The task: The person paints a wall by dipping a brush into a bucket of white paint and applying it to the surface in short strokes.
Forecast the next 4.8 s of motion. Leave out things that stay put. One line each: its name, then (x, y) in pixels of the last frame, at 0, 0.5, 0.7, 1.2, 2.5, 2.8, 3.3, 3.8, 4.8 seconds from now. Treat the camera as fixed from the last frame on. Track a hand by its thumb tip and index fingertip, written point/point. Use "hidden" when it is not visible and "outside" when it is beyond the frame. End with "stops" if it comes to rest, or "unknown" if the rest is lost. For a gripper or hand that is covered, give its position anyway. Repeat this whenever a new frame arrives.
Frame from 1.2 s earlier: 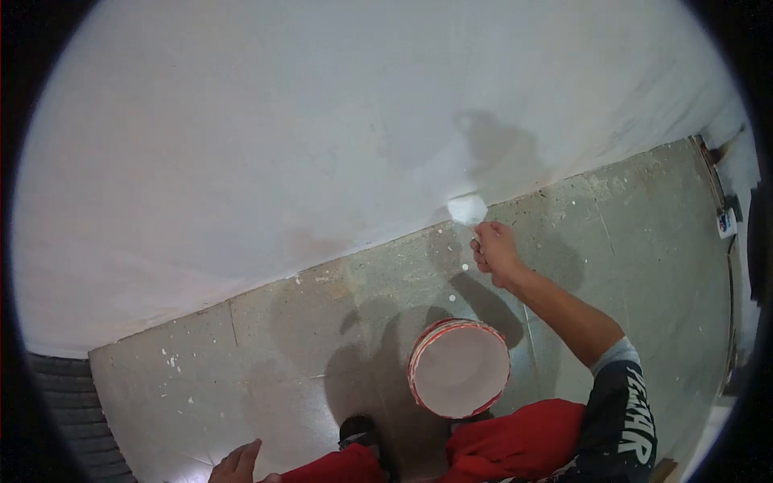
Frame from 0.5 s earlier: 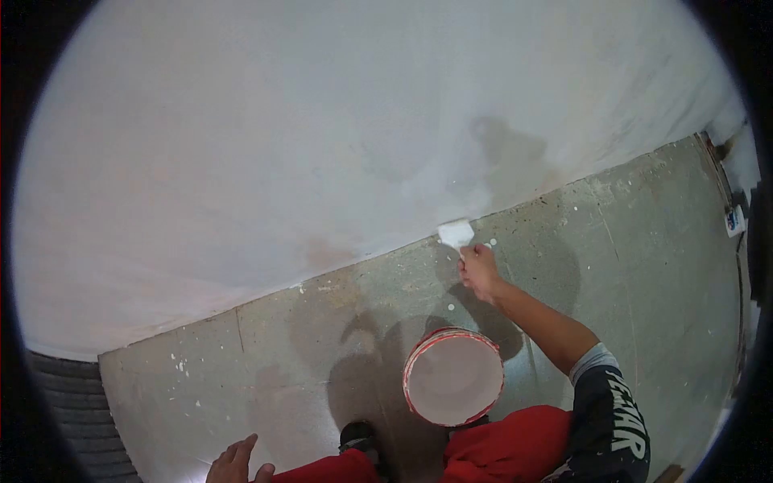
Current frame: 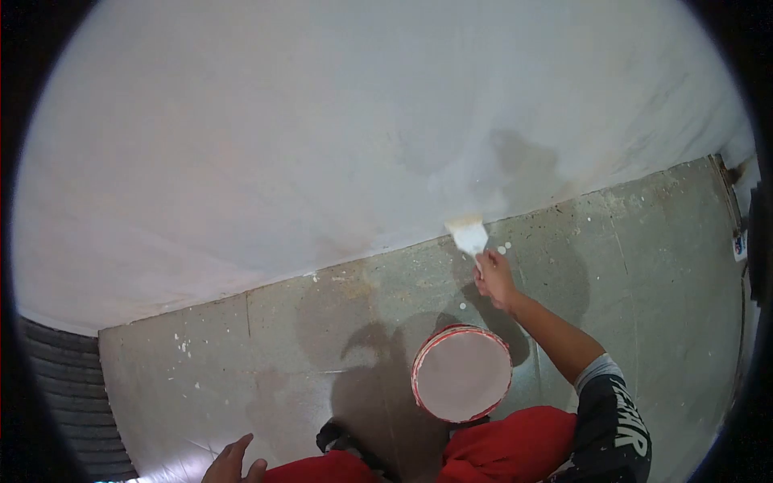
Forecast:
white paint brush: (471, 238) (500, 300) (446, 306) (395, 378) (393, 381) (389, 382) (385, 388) (422, 396) (464, 262)
red-rimmed paint bucket: (461, 373) (458, 374) (415, 383) (397, 385) stops
left hand: (261, 465)/(246, 438) outside/(261, 452) (273, 482)/(263, 442) (268, 468)/(263, 429) (279, 471)/(273, 431) unknown
right hand: (481, 252)/(482, 259) (505, 314)/(499, 327) (464, 319)/(459, 336) (424, 396)/(441, 388) (412, 395)/(410, 390) (408, 394)/(407, 390) (412, 391)/(420, 380) (448, 395)/(450, 398) (471, 276)/(471, 286)

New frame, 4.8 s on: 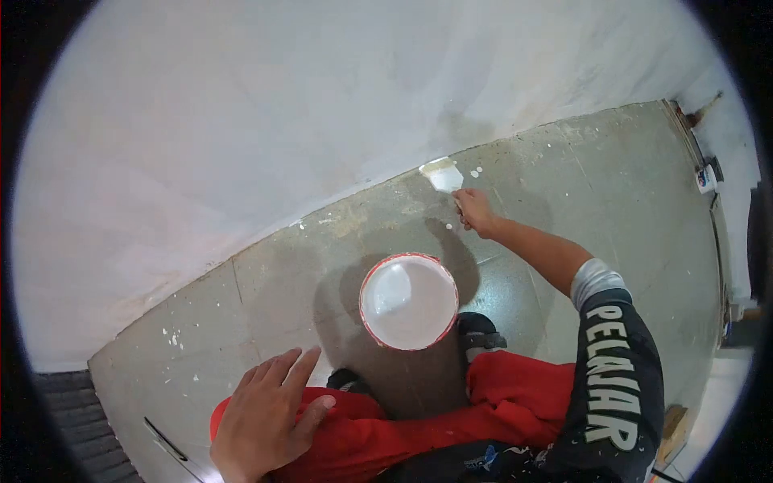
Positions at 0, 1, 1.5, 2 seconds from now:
white paint brush: (446, 179) (441, 171) (444, 138) (450, 166)
right hand: (454, 189)/(456, 200) (447, 182)/(450, 191) (454, 149)/(456, 159) (459, 177)/(460, 187)

